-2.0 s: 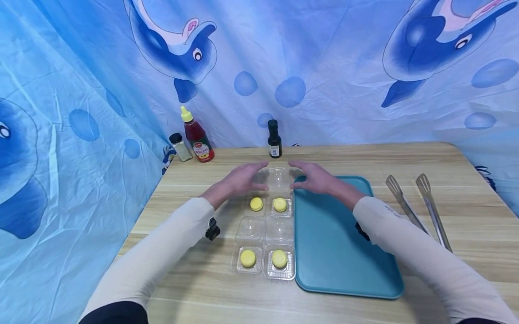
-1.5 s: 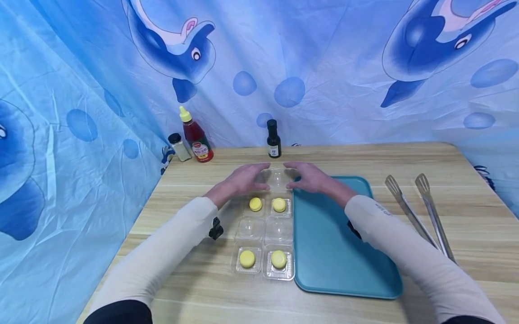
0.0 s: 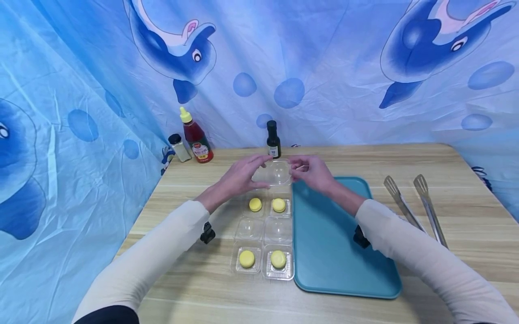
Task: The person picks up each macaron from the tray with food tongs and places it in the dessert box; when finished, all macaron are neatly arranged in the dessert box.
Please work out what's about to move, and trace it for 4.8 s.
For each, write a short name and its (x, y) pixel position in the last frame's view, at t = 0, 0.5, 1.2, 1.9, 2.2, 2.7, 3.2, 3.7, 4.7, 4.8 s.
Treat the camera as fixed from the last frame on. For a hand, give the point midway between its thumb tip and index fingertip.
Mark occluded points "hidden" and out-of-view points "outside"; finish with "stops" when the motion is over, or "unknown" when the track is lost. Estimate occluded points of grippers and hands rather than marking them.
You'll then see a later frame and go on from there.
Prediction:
clear plastic dessert box lid: (278, 173) (279, 176) (276, 175) (279, 174) (279, 180) (279, 195) (279, 200) stops
left hand: (267, 172) (265, 172) (259, 173) (267, 174) (268, 180) (269, 197) unknown
right hand: (285, 168) (287, 172) (280, 169) (281, 174) (282, 179) (281, 196) (281, 200) stops

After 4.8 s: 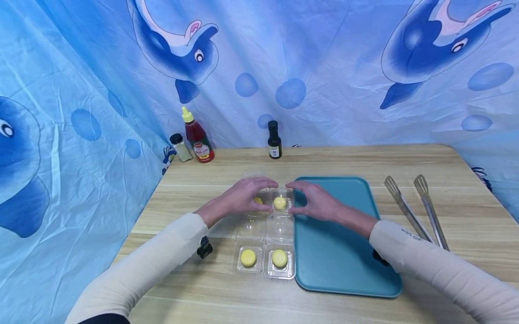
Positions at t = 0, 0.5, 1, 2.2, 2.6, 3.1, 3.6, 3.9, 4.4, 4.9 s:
left hand: (271, 200) (272, 202) (272, 203) (266, 188) (247, 167) (234, 176) (238, 181) (239, 181) (239, 174) (243, 175)
right hand: (283, 200) (283, 202) (284, 202) (283, 188) (278, 172) (264, 175) (257, 176) (256, 178) (257, 172) (261, 169)

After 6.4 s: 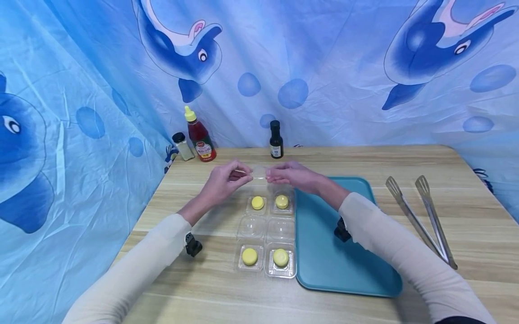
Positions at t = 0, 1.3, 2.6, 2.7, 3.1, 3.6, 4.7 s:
clear plastic dessert box lid: (259, 176) (257, 199) stops
left hand: (245, 176) (244, 197) (243, 200) (243, 200) (244, 201) (245, 201) (259, 216)
right hand: (262, 173) (256, 198) (256, 201) (256, 201) (256, 202) (257, 200) (285, 211)

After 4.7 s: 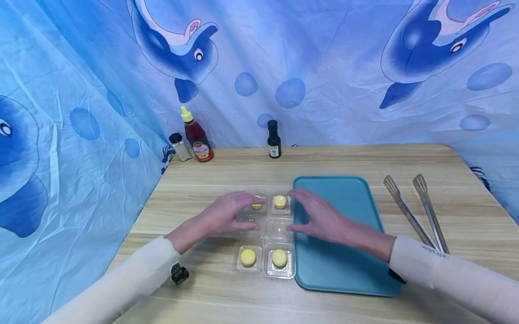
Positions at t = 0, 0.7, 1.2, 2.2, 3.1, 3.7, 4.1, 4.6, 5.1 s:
clear plastic dessert box lid: (279, 230) (279, 230) (279, 229) (279, 221) (280, 223) (282, 221) (279, 225) (279, 242) (279, 258)
left hand: (257, 217) (264, 229) (265, 230) (267, 221) (264, 216) (268, 220) (267, 227) (267, 245) (268, 266)
right hand: (283, 211) (285, 228) (285, 230) (285, 219) (291, 221) (294, 226) (285, 229) (284, 244) (283, 266)

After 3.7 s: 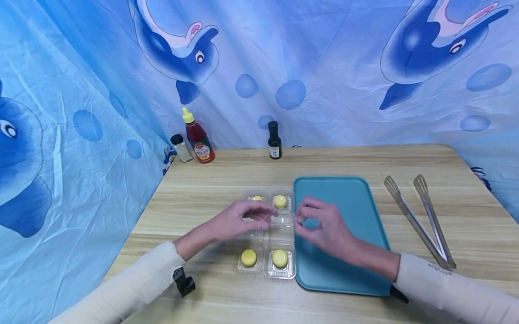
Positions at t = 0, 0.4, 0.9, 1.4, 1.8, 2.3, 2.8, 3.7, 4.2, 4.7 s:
clear plastic dessert box lid: (282, 221) (280, 225) (280, 242) (280, 259) stops
left hand: (269, 221) (268, 227) (267, 245) (269, 266) (269, 266) (269, 265) (270, 265) (269, 270) (267, 256) (236, 213)
right hand: (294, 226) (285, 229) (285, 244) (283, 266) (283, 266) (282, 265) (283, 265) (282, 271) (282, 256) (265, 230)

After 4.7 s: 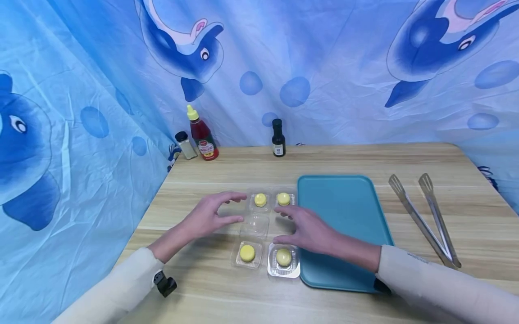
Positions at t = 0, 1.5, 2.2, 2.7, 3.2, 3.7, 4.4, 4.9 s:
clear plastic dessert box lid: (255, 225) (254, 223) (255, 215) (256, 218) (257, 213) (255, 211) (253, 213) (251, 223)
left hand: (240, 210) (237, 223) (241, 215) (241, 212) (240, 208) (240, 209) (240, 210) (238, 223)
right hand: (269, 227) (258, 225) (261, 211) (263, 213) (261, 215) (262, 217) (255, 213) (252, 225)

